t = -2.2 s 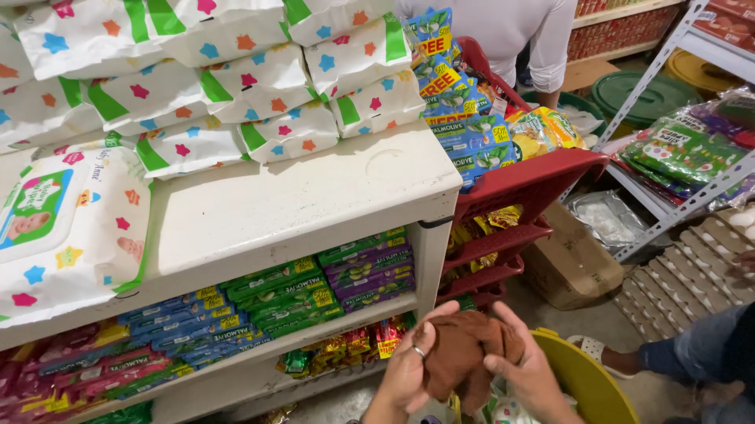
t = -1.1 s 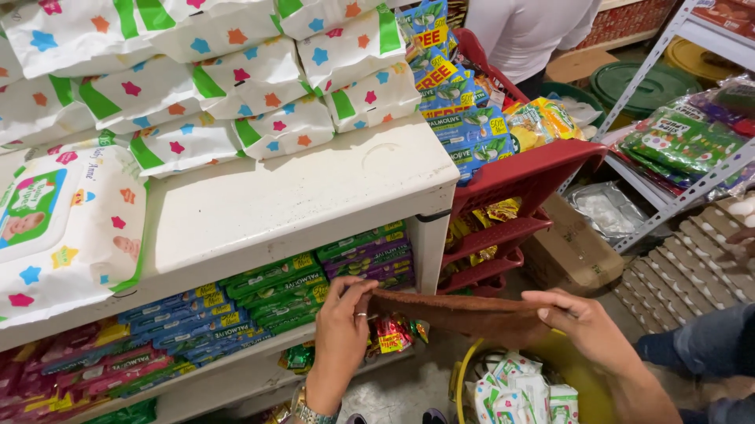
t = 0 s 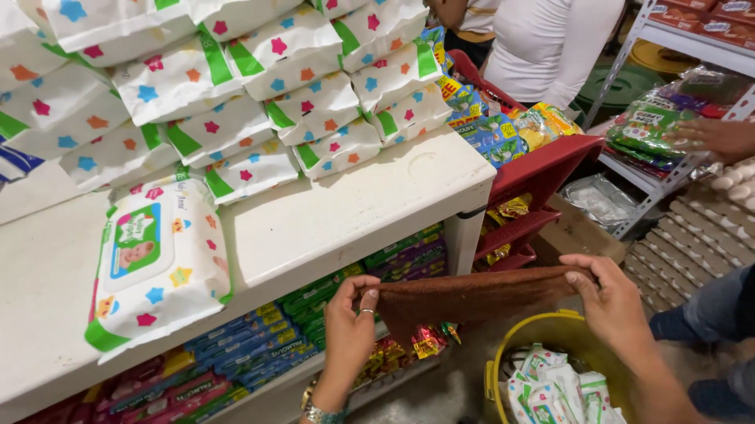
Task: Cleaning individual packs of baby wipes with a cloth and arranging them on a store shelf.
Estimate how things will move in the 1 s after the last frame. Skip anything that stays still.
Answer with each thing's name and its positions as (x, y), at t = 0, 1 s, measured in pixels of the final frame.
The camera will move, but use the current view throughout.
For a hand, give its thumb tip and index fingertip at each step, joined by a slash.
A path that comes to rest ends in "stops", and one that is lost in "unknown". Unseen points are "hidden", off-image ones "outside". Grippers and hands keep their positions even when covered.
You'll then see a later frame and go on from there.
left hand: (372, 294)/(379, 284) (473, 347)/(459, 293)
right hand: (574, 279)/(567, 262) (506, 256)/(514, 249)

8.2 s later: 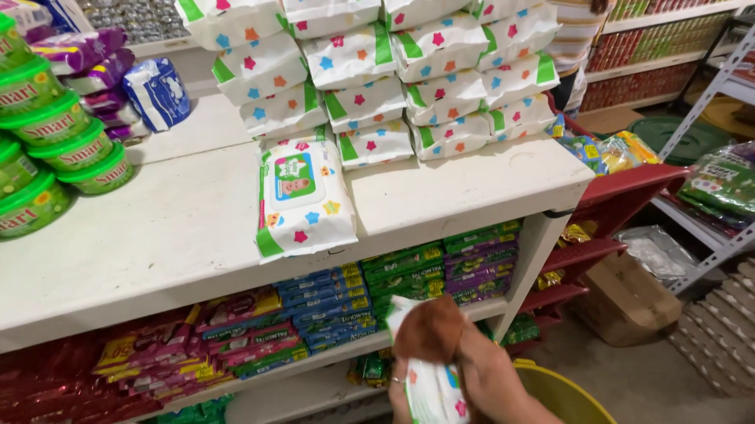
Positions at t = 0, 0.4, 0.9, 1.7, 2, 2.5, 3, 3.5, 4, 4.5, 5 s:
brown cloth: (429, 330) (478, 321) (451, 333) (495, 341) (497, 387) (491, 329) (418, 353) (430, 356) (431, 332) (457, 334) (495, 346)
star-patterned baby wipes pack: (429, 377) (437, 360) (423, 375) (436, 376) (448, 369) (451, 372) (437, 358) (439, 382) (431, 389) (438, 385) (451, 360)
left hand: (405, 362)/(429, 332) (411, 358)/(413, 324) (409, 377)/(391, 341) (422, 374)/(398, 329) (430, 347)/(405, 301) (408, 329)/(429, 327) (409, 338)/(419, 332) (403, 351)/(424, 345) (397, 352)/(417, 344) (389, 347)/(411, 337) (404, 342)/(396, 325)
right hand: (441, 344)/(431, 318) (468, 336)/(465, 308) (453, 360)/(451, 327) (488, 339)/(490, 298) (473, 357)/(472, 317) (473, 353)/(472, 315) (445, 377)/(443, 356) (434, 380)/(429, 370) (437, 352)/(435, 342) (449, 332)/(440, 320) (476, 359)/(473, 334)

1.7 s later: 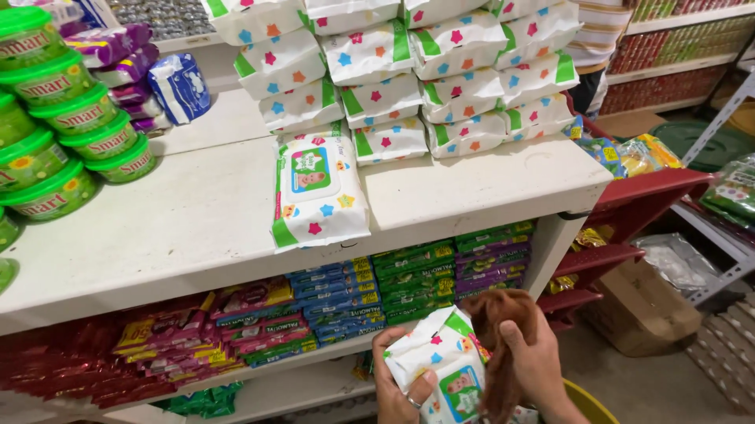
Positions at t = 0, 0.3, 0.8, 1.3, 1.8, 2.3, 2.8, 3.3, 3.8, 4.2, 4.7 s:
brown cloth: (503, 342) (503, 388) (498, 330) (425, 351) (437, 354) (438, 331) (464, 334) (502, 348) (442, 410) (470, 312) (475, 380)
star-patterned baby wipes pack: (442, 375) (454, 368) (458, 371) (444, 357) (444, 381) (437, 388) (444, 384) (457, 360) (423, 358) (456, 382) (459, 373)
left hand: (428, 372)/(405, 327) (437, 345)/(412, 299) (415, 327)/(435, 326) (415, 336)/(426, 330) (409, 349)/(430, 343) (403, 350)/(423, 342) (395, 345)/(417, 336) (411, 340)/(402, 323) (410, 348)/(417, 347) (448, 366)/(449, 363) (430, 366)/(446, 357)
right hand: (495, 339)/(498, 299) (479, 358)/(479, 318) (479, 353)/(479, 315) (452, 376)/(450, 355) (440, 378)/(435, 369) (444, 351)/(441, 341) (455, 331)/(447, 319) (482, 360)/(480, 335) (467, 423)/(459, 409) (476, 337)/(474, 317) (490, 395)/(485, 400)

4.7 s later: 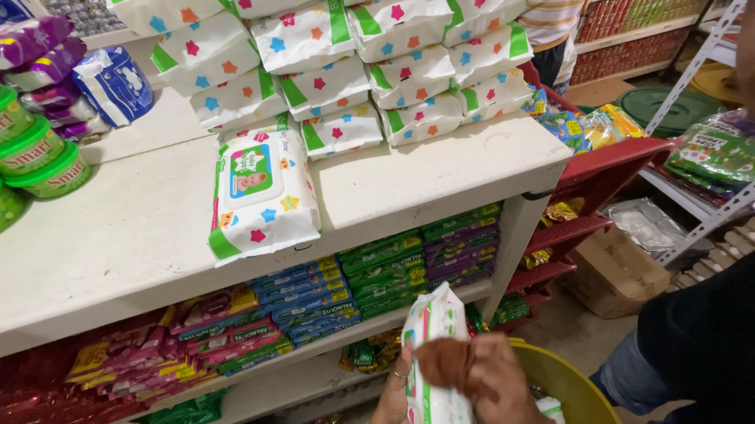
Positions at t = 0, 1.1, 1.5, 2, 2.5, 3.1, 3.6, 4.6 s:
brown cloth: (446, 363) (476, 329) (470, 336) (466, 285) (416, 367) (425, 376) (426, 335) (472, 373)
star-patterned baby wipes pack: (436, 353) (408, 351) (432, 325) (429, 349) (403, 324) (391, 325) (399, 320) (395, 342)
left hand: (406, 350)/(424, 338) (384, 330)/(426, 314) (409, 322)/(416, 309) (403, 356)/(428, 344) (389, 345)/(414, 336) (365, 335)/(401, 315) (386, 330)/(418, 329) (373, 362)/(395, 326)
right hand: (460, 376)/(456, 381) (490, 295)/(473, 287) (470, 322)/(466, 304) (470, 300)/(460, 264) (415, 388)/(408, 350) (420, 402)/(412, 378) (422, 364)/(403, 349) (482, 387)/(476, 373)

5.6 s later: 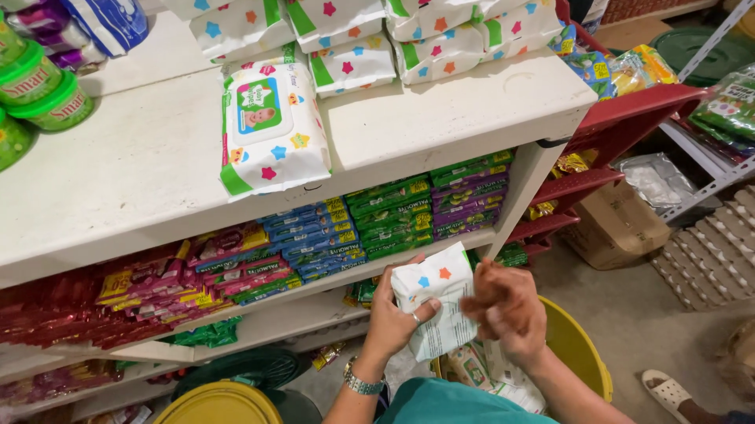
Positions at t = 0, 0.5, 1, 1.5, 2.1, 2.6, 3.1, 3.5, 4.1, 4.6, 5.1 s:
brown cloth: (493, 297) (455, 276) (464, 263) (452, 282) (492, 255) (514, 336) (537, 342) (572, 308) (419, 251) (216, 135) (270, 148)
star-patterned baby wipes pack: (272, 125) (272, 125) (272, 125) (272, 125) (272, 125) (272, 125) (275, 109) (93, 112) (174, 72) (174, 88) (175, 105)
star-patterned baby wipes pack: (438, 302) (433, 288) (437, 298) (433, 305) (441, 306) (469, 318) (476, 304) (498, 260) (378, 207) (102, 76) (173, 23)
left hand: (435, 305)/(420, 266) (441, 305)/(431, 262) (440, 309)/(433, 266) (448, 317)/(446, 277) (443, 317)/(436, 275) (469, 352)/(478, 306) (329, 170)/(284, 97) (176, 149)/(106, 107) (202, 115)/(165, 47) (59, 109)/(18, 51) (124, 31)/(117, 15)
right hand: (477, 307)/(485, 282) (461, 285)/(451, 265) (461, 266)/(451, 255) (451, 287)/(444, 271) (484, 265)/(480, 240) (500, 309)/(489, 293) (529, 307)/(517, 303) (581, 292)/(575, 263) (428, 215)/(432, 197) (190, 99)/(167, 91) (261, 116)/(241, 100)

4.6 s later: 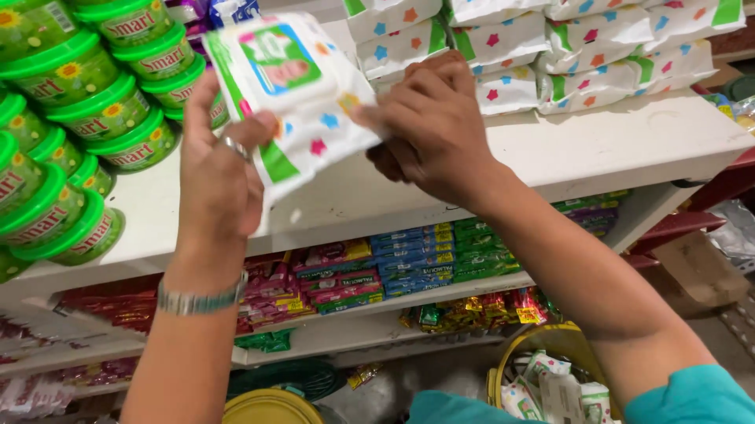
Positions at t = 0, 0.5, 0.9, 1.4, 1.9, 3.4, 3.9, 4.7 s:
brown cloth: (392, 159) (419, 173) (432, 200) (656, 330) outside outside (640, 364) (417, 343)
star-patterned baby wipes pack: (332, 111) (332, 130) stops
star-patterned baby wipes pack: (295, 97) (322, 47) (326, 54) (321, 84) stops
star-patterned baby wipes pack: hidden hidden hidden hidden hidden (626, 353) (517, 347) (420, 381)
left hand: (265, 124)/(227, 69) (287, 52)/(275, 37) (286, 59)/(281, 51) (364, 252)/(353, 224) (539, 399)/(542, 387) (635, 361)/(602, 319) (508, 356)/(504, 334) (395, 368)/(400, 346)
right hand: (374, 124)/(359, 116) (415, 142)/(400, 126) (433, 176)/(420, 159) (673, 318)/(690, 336) outside (635, 387)/(616, 367) (651, 362)/(637, 311) (422, 367)/(418, 340)

